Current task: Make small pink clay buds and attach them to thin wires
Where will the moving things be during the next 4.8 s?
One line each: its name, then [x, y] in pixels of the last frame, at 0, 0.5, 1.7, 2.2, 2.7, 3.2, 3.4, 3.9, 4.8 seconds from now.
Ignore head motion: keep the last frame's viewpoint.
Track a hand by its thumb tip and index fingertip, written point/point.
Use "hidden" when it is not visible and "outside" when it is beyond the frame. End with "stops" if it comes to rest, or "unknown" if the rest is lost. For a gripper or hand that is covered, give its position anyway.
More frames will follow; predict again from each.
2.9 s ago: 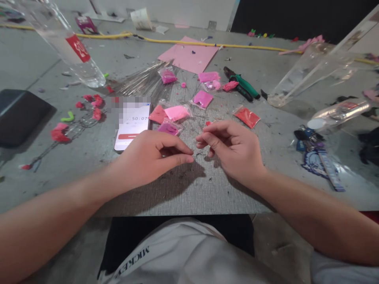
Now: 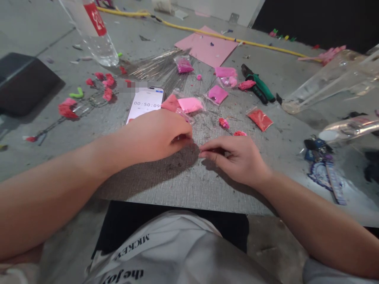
small magenta clay bud: hidden hidden hidden hidden hidden hidden hidden [217, 143] [224, 152]
tiny magenta clay petal: hidden [204, 146] [203, 158] [202, 154] [226, 138] [222, 142] [226, 138] [221, 160] [253, 164]
left hand: [189, 143]/[188, 147] [194, 151]/[192, 154] [205, 163]/[199, 166] [200, 158]/[195, 164] [187, 157]/[182, 159] [191, 163]/[190, 169] [192, 155]/[191, 159] [219, 146]/[217, 147] [223, 155]/[228, 160]
right hand: [201, 155]/[197, 155] [202, 149]/[207, 144] [205, 166]/[203, 163] [201, 162]/[205, 151] [223, 137]/[224, 141] [222, 141]/[222, 148] [225, 135]/[223, 143] [217, 164]/[210, 173] [249, 158]/[219, 185]

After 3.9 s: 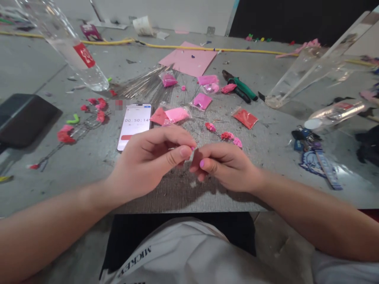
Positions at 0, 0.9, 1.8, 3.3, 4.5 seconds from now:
small magenta clay bud: [194, 149] [200, 157] [201, 165] [199, 162] [198, 157]
tiny magenta clay petal: [203, 163] [228, 163] [205, 170] hidden hidden
left hand: [195, 151]/[195, 152] [199, 159]/[202, 163] [202, 170]/[214, 165] [201, 164]/[203, 163] [197, 163]/[201, 157]
right hand: [196, 167]/[196, 177] [220, 159]/[204, 186] [196, 171]/[194, 183] [196, 161]/[195, 178] [195, 155]/[197, 172]

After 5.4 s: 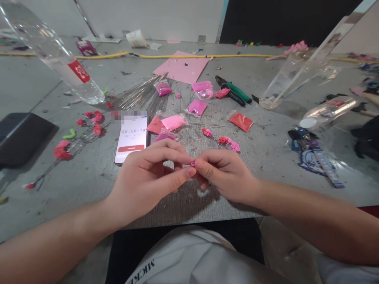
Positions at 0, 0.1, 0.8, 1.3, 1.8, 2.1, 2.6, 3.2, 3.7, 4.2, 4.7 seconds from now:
small magenta clay bud: [192, 164] [193, 166] [193, 176] [193, 181] stops
magenta clay lump: hidden hidden [174, 151] [174, 152] [186, 154] [187, 158] [185, 162] [180, 159] [177, 158] [174, 154] hidden
left hand: [196, 172]/[196, 167] [196, 171]/[197, 170] [187, 178]/[193, 179] [174, 153]/[175, 152] [188, 150]/[189, 154] [189, 154]/[190, 153] [192, 155]/[190, 159] [183, 158]/[188, 158] [184, 158]/[187, 158] [185, 154]/[186, 154] [194, 162]/[200, 158]
right hand: [188, 170]/[199, 182] [193, 164]/[199, 181] [210, 127]/[207, 156] [202, 138]/[202, 158] [195, 157]/[191, 154] [192, 157]/[190, 160] [193, 160]/[189, 164] [198, 147]/[195, 153] [196, 152]/[200, 165] [198, 158]/[209, 168] [193, 160]/[208, 171]

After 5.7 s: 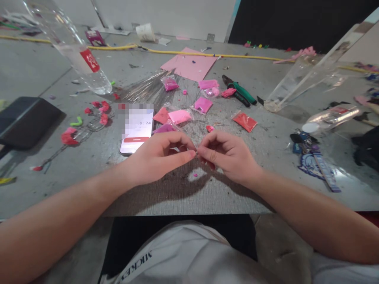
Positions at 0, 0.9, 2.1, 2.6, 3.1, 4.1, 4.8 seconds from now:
tiny magenta clay petal: [197, 152] [198, 151] hidden [192, 165] [205, 156] hidden hidden
left hand: [196, 153]/[193, 155] [195, 148]/[190, 154] [197, 163]/[194, 166] [192, 166]/[192, 170] [193, 160]/[192, 165] [194, 177]/[197, 182] [196, 175]/[198, 180]
right hand: [194, 151]/[202, 153] [195, 152]/[200, 150] [198, 166]/[186, 162] [193, 170]/[190, 166] [201, 159]/[199, 155] [212, 137]/[208, 149] [212, 138]/[210, 150]

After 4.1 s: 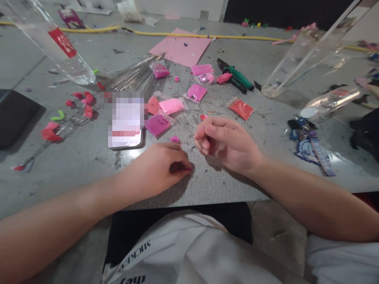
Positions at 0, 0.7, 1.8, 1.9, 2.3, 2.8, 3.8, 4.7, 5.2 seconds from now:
small magenta clay bud: hidden [192, 170] [197, 153] [197, 153] [198, 152] [198, 157] [200, 166] [193, 162] hidden
left hand: [189, 169]/[192, 174] [190, 167]/[193, 172] [198, 163]/[197, 155] [200, 161]/[196, 155] [201, 160]/[198, 156] [199, 169]/[204, 158] [200, 168]/[206, 173] [188, 161]/[196, 165] [171, 148]/[183, 155]
right hand: [203, 125]/[200, 139] [204, 126]/[202, 139] [199, 159]/[195, 168] [199, 158]/[195, 168] [197, 156]/[199, 168] [198, 167]/[202, 173] [195, 180]/[207, 183] [220, 125]/[214, 145] [206, 124]/[212, 143]

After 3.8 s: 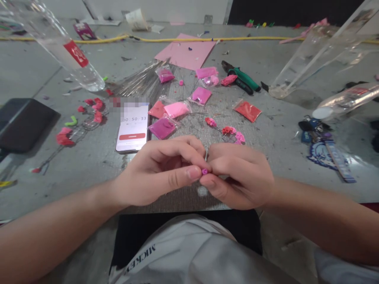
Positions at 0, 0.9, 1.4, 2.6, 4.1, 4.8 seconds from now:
small magenta clay bud: [205, 171] [197, 166] hidden hidden hidden hidden
magenta clay lump: hidden hidden [182, 143] [179, 143] [185, 141] [180, 161]
left hand: [205, 174]/[212, 179] [193, 165]/[201, 169] [176, 151]/[187, 158] [177, 145]/[181, 142] [182, 143]/[189, 138] [194, 149]/[195, 153]
right hand: [200, 186]/[213, 189] [226, 129]/[220, 149] [211, 128]/[217, 147] [203, 136]/[211, 150] [193, 145]/[195, 146] [199, 139]/[192, 143]

